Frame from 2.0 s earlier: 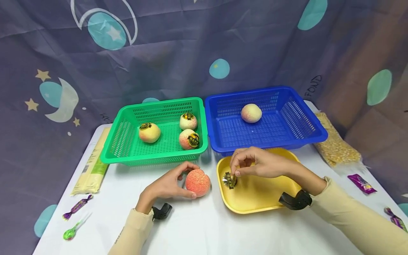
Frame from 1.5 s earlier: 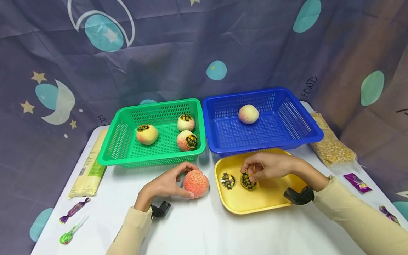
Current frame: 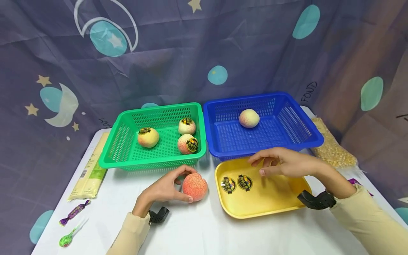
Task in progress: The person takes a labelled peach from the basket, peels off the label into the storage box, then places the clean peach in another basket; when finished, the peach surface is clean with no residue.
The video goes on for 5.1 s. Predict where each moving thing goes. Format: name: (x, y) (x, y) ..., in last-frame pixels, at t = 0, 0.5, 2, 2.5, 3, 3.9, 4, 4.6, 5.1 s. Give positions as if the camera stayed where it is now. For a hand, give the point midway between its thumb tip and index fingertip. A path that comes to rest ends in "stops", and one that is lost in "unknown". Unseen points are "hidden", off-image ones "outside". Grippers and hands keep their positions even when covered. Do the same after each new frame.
red-pink peach: (195, 187) (191, 190) (227, 138) (256, 126) (266, 121) (269, 123) (268, 122) (275, 121) (275, 122)
left hand: (200, 188) (196, 190) (234, 137) (263, 125) (274, 121) (277, 123) stops
right hand: (260, 168) (292, 131) (308, 129) stops

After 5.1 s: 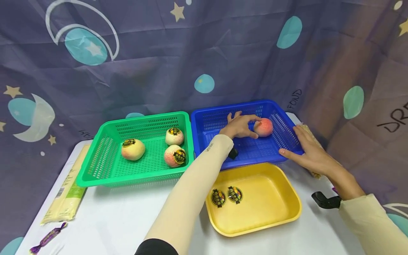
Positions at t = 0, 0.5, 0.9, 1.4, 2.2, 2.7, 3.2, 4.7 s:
left hand: (267, 128) (254, 128) (211, 143) (149, 153) (99, 168) stops
right hand: (295, 138) (297, 138) (298, 139) (300, 139) (299, 140) (299, 139) (299, 140) (236, 137)

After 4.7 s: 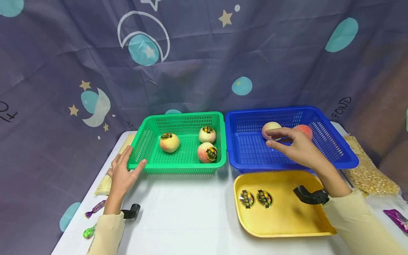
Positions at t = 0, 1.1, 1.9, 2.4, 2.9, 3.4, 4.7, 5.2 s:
yellow peach: (170, 143) (170, 143) (170, 143) (170, 143) (169, 143) (171, 140) (199, 156) (204, 185)
round black and yellow label: (166, 136) (166, 136) (166, 136) (166, 136) (166, 136) (168, 135) (198, 150) (201, 181)
right hand: (272, 139) (193, 135) (177, 126) (171, 135) (169, 141) (173, 139) (202, 158) (207, 188)

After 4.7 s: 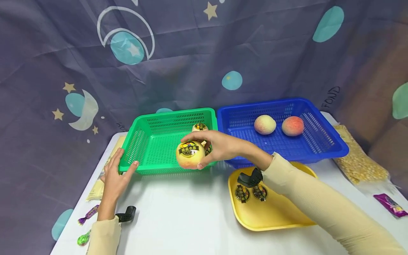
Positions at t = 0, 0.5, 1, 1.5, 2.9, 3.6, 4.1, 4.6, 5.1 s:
yellow peach: (191, 154) (196, 184) (203, 202) (206, 198) (204, 200) (208, 201) (205, 197) stops
round black and yellow label: (189, 149) (194, 180) (198, 198) (202, 192) (202, 195) (209, 199) (218, 188) (246, 198) (253, 207)
left hand: (135, 155) (134, 155) (133, 156) (157, 162) (209, 200) (211, 200) (207, 195) stops
right hand: (195, 156) (201, 187) (206, 204) (210, 198) (201, 193) (209, 197) (220, 184) (245, 193) (253, 203)

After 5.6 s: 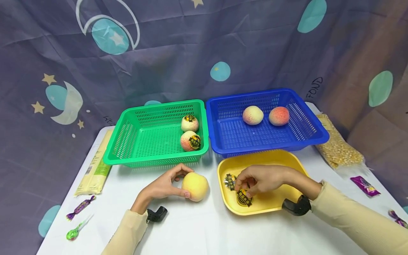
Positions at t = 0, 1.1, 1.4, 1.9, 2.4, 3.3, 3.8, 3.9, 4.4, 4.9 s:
yellow peach: (195, 187) (195, 188) (195, 188) (191, 188) (189, 188) (213, 132) (234, 115) (239, 113) (259, 112) (269, 124)
left hand: (197, 184) (197, 185) (196, 185) (192, 186) (190, 185) (217, 130) (239, 112) (245, 111) (266, 110) (276, 122)
right hand: (248, 196) (255, 170) (276, 145) (307, 126) (315, 126) stops

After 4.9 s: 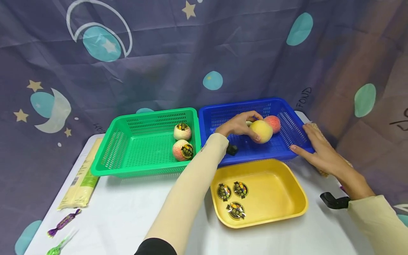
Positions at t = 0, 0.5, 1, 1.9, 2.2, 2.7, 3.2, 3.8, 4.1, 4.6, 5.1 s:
left hand: (268, 130) (272, 133) (272, 130) (268, 120) (252, 120) (210, 127) (175, 139) (142, 150) (125, 153) (111, 155) (111, 156)

